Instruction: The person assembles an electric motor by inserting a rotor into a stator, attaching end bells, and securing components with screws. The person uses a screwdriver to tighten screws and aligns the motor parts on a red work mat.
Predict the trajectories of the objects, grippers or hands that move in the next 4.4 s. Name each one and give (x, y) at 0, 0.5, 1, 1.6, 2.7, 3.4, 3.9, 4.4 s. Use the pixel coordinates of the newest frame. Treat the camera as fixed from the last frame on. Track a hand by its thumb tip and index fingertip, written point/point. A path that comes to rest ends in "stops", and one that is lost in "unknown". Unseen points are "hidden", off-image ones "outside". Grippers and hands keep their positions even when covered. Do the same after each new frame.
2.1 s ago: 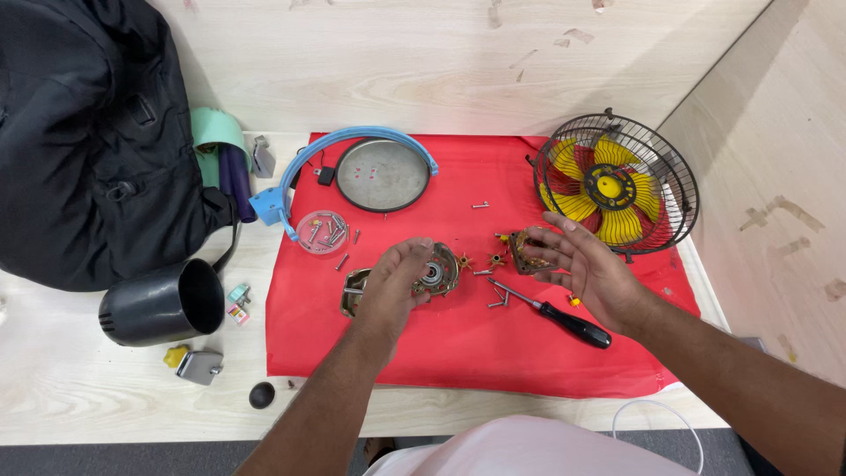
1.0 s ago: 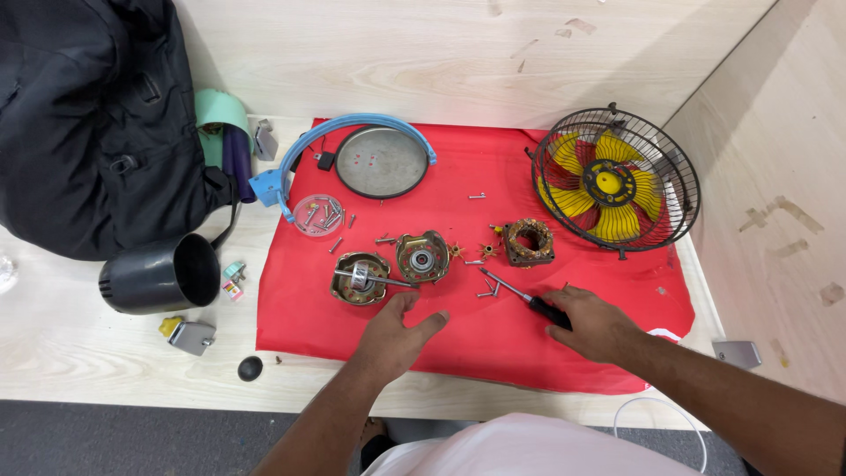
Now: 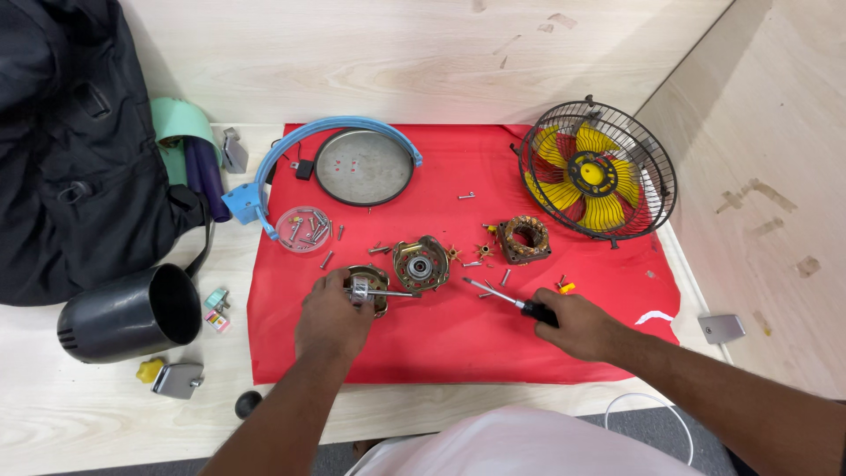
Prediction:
metal rotor with shaft: (360, 291) (362, 292) (352, 277) (388, 276) (436, 255) (449, 258) (456, 203) (466, 181)
small tan plastic impeller: (484, 250) (484, 250) (484, 250) (484, 250) (491, 238) (502, 248) (520, 201) (521, 195)
left hand: (367, 306)/(343, 271) (366, 305)/(349, 280) (368, 287)/(339, 271) (407, 285)/(375, 271) (455, 245)/(437, 266) (459, 249)/(459, 261) (454, 190)/(469, 197) (459, 172)/(473, 173)
right hand: (540, 329)/(537, 314) (541, 338)/(543, 320) (547, 320)/(546, 298) (495, 266)/(483, 244) (491, 250)/(485, 245) (499, 252)/(491, 249) (540, 197)/(507, 189) (529, 204)/(527, 185)

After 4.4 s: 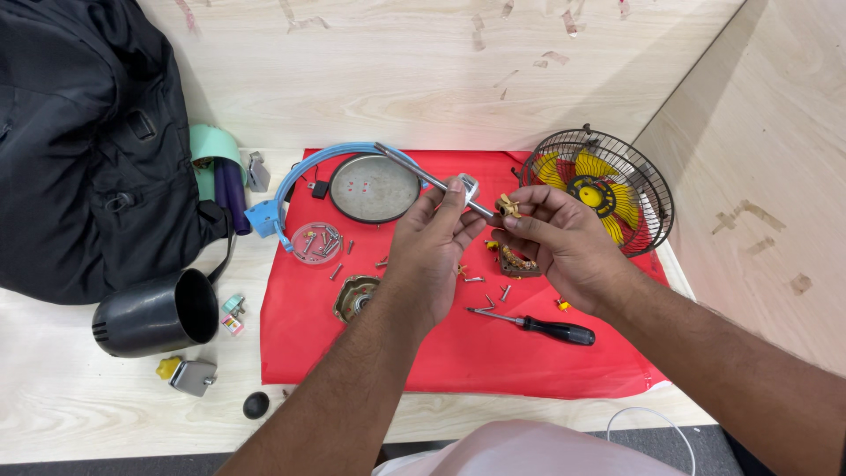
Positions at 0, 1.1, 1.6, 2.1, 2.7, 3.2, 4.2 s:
metal rotor with shaft: (460, 193) (456, 194) (462, 191) (474, 198) (474, 202) (477, 204) (463, 209)
small tan plastic impeller: (508, 208) (496, 202) (494, 200) (492, 202) (491, 205) (493, 207) (486, 214)
left hand: (454, 183)/(467, 188) (456, 183)/(454, 184) (462, 183)/(457, 185) (474, 189)/(471, 190) (472, 194)/(473, 193) (475, 193)/(478, 203) (466, 194)/(462, 215)
right hand: (514, 216)/(513, 199) (512, 209)/(503, 200) (509, 207)/(500, 199) (498, 211)/(494, 200) (491, 214)/(488, 200) (496, 217)/(490, 197) (486, 228)/(487, 201)

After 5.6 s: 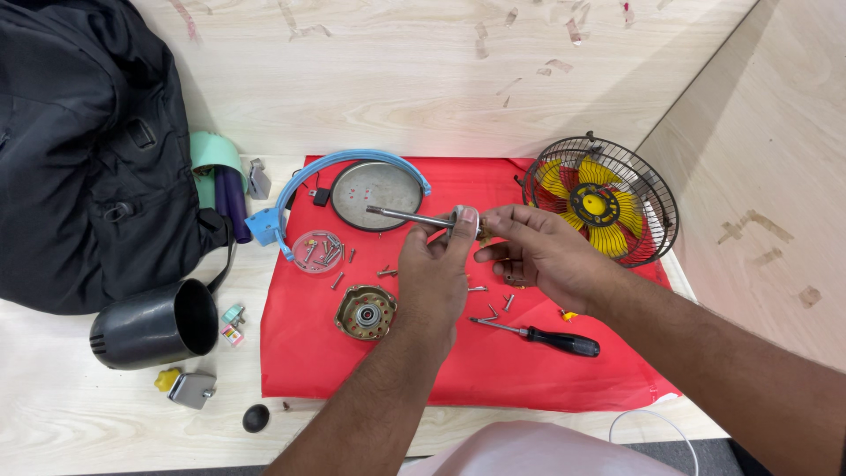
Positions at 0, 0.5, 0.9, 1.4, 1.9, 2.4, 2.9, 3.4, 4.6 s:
left hand: (468, 212)/(459, 225) (468, 212)/(457, 222) (466, 212)/(456, 220) (467, 209)/(460, 219) (467, 212)/(457, 223) (460, 215)/(440, 215) (454, 210)/(453, 220) (455, 212)/(451, 220) (473, 219)/(470, 220)
right hand: (495, 217)/(483, 226) (493, 223)/(484, 226) (497, 217)/(481, 231) (515, 209)/(486, 211) (490, 235)/(497, 226) (488, 228)/(483, 228) (493, 238)/(484, 229) (494, 219)/(475, 232) (509, 220)/(499, 212)

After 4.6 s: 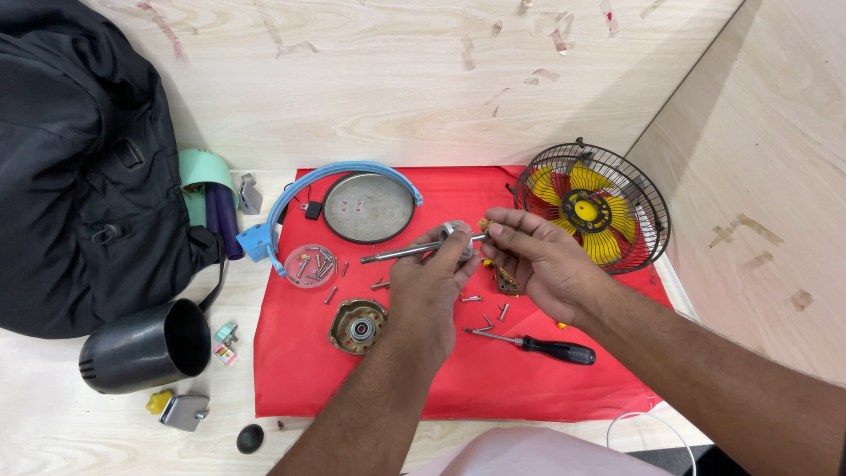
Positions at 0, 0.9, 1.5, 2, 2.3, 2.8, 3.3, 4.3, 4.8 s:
small tan plastic impeller: (485, 230) (487, 212) (490, 225) (493, 231) (485, 229) (485, 226) (483, 223) (481, 229) (479, 232)
right hand: (502, 228)/(492, 219) (506, 214)/(488, 215) (501, 230)/(492, 225) (501, 214)/(500, 244) (505, 220)/(488, 218) (507, 226)/(493, 215) (501, 225)/(492, 220) (496, 230)/(486, 229) (490, 235)/(480, 232)

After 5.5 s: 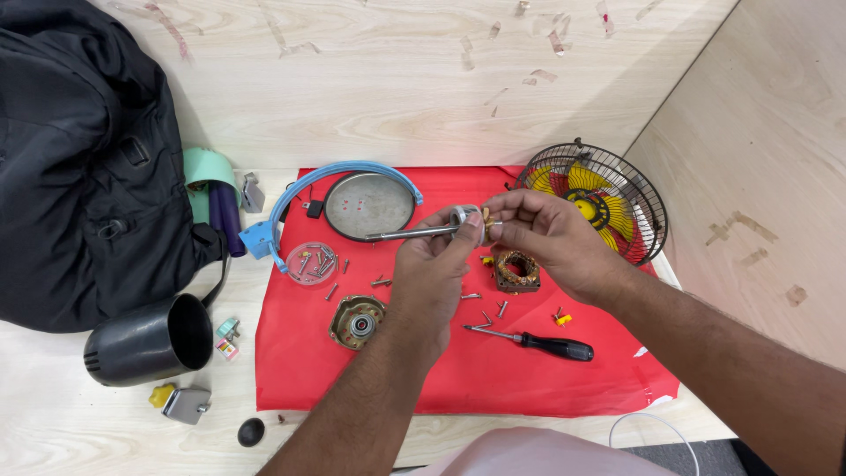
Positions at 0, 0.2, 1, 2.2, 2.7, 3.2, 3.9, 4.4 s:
metal rotor with shaft: (467, 226) (477, 224) (473, 223) (432, 233) (400, 271) (411, 281) stops
small tan plastic impeller: (488, 225) (497, 221) (490, 222) (448, 232) hidden hidden hidden hidden
small tan plastic impeller: (458, 286) (458, 286) (458, 286) (458, 286) (458, 286) (458, 286) (483, 285) (470, 249)
left hand: (474, 218)/(475, 214) (485, 215)/(484, 210) (477, 218)/(478, 211) (429, 220)/(434, 221) (414, 259)/(401, 258) (428, 271)/(417, 274) (431, 263)/(410, 269) (414, 259)/(422, 271)
right hand: (498, 228)/(486, 214) (503, 201)/(487, 210) (500, 228)/(488, 222) (523, 217)/(503, 240) (509, 292)/(505, 296) (481, 322)/(461, 290) (475, 295)/(480, 292) (496, 246)/(483, 243)

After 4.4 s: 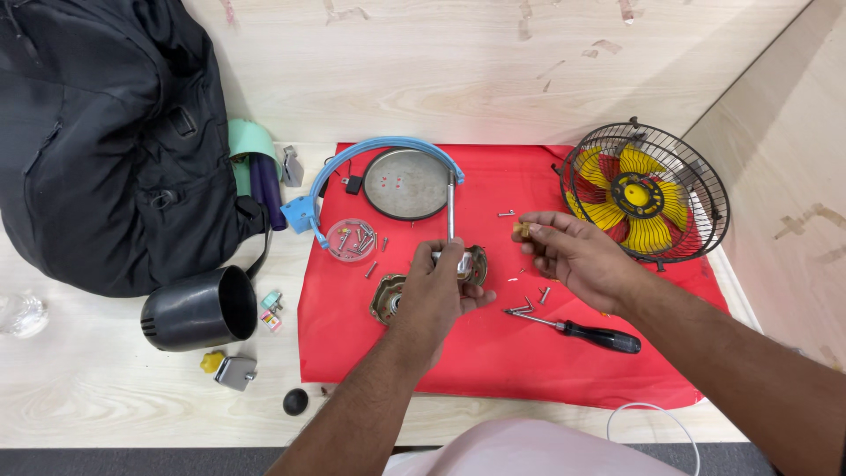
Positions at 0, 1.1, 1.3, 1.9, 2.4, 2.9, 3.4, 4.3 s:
metal rotor with shaft: (451, 260) (472, 280) (478, 286) (473, 291) (477, 280) (479, 273) stops
small tan plastic impeller: (522, 230) (533, 215) (537, 241) (532, 261) (537, 255) (538, 253) (536, 246) (541, 259)
left hand: (458, 241)/(464, 253) (488, 278)/(485, 277) (498, 281)/(486, 284) (493, 289)/(481, 296) (497, 276)/(485, 285) (501, 268)/(485, 275) (505, 261)/(487, 270) (504, 268)/(486, 272)
right hand: (540, 229)/(526, 225) (540, 210)/(527, 203) (539, 238)/(523, 235) (543, 241)/(530, 239) (546, 239)/(538, 239) (555, 247)/(533, 235) (546, 239)/(526, 238) (589, 242)/(539, 228)

